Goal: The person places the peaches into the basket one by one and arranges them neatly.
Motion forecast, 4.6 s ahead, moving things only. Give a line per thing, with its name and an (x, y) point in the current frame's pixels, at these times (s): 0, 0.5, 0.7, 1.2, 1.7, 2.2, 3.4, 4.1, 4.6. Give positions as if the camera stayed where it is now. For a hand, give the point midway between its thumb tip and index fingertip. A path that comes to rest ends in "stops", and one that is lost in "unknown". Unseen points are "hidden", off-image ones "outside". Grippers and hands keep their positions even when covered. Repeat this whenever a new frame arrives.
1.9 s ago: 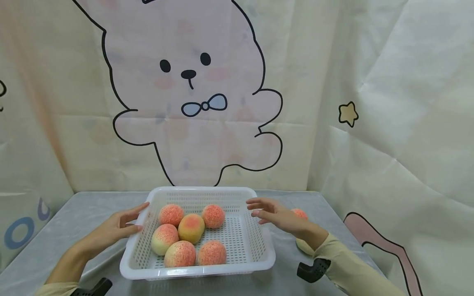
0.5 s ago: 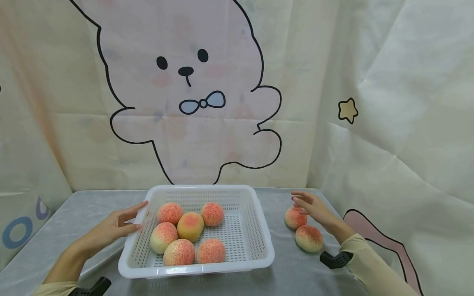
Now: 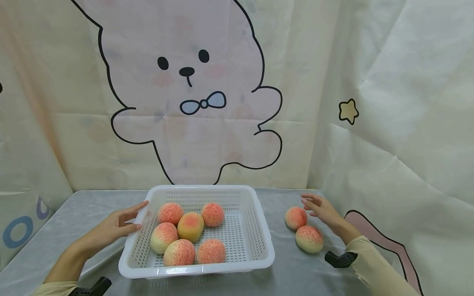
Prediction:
pink speckled peach: (296, 218) (297, 218) (297, 218) (296, 218) (296, 215) (295, 208) (263, 200) (231, 214) (223, 225)
right hand: (305, 200) (303, 213) (301, 215) (300, 215) (301, 213) (298, 204) (266, 197) (234, 210) (226, 222)

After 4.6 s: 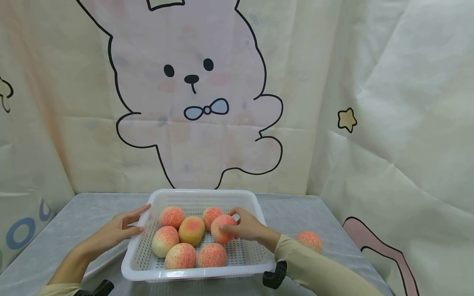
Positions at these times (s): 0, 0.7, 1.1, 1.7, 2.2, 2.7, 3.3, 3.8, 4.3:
right hand: (227, 225) (226, 228) (227, 229) (226, 235) (228, 233) (230, 223) (256, 205) (289, 208) (312, 229)

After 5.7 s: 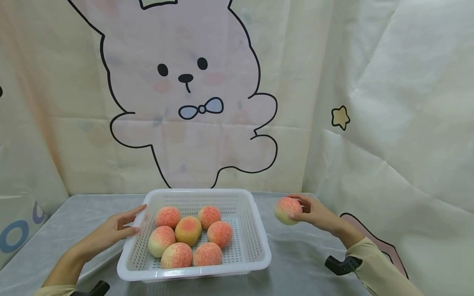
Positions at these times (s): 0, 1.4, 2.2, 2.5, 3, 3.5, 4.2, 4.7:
pink and pale yellow peach: (289, 210) (233, 204) (232, 210) (232, 212) (233, 216) stops
right hand: (291, 210) (233, 204) (230, 208) (230, 211) (233, 214) (231, 212) (256, 186) (271, 191)

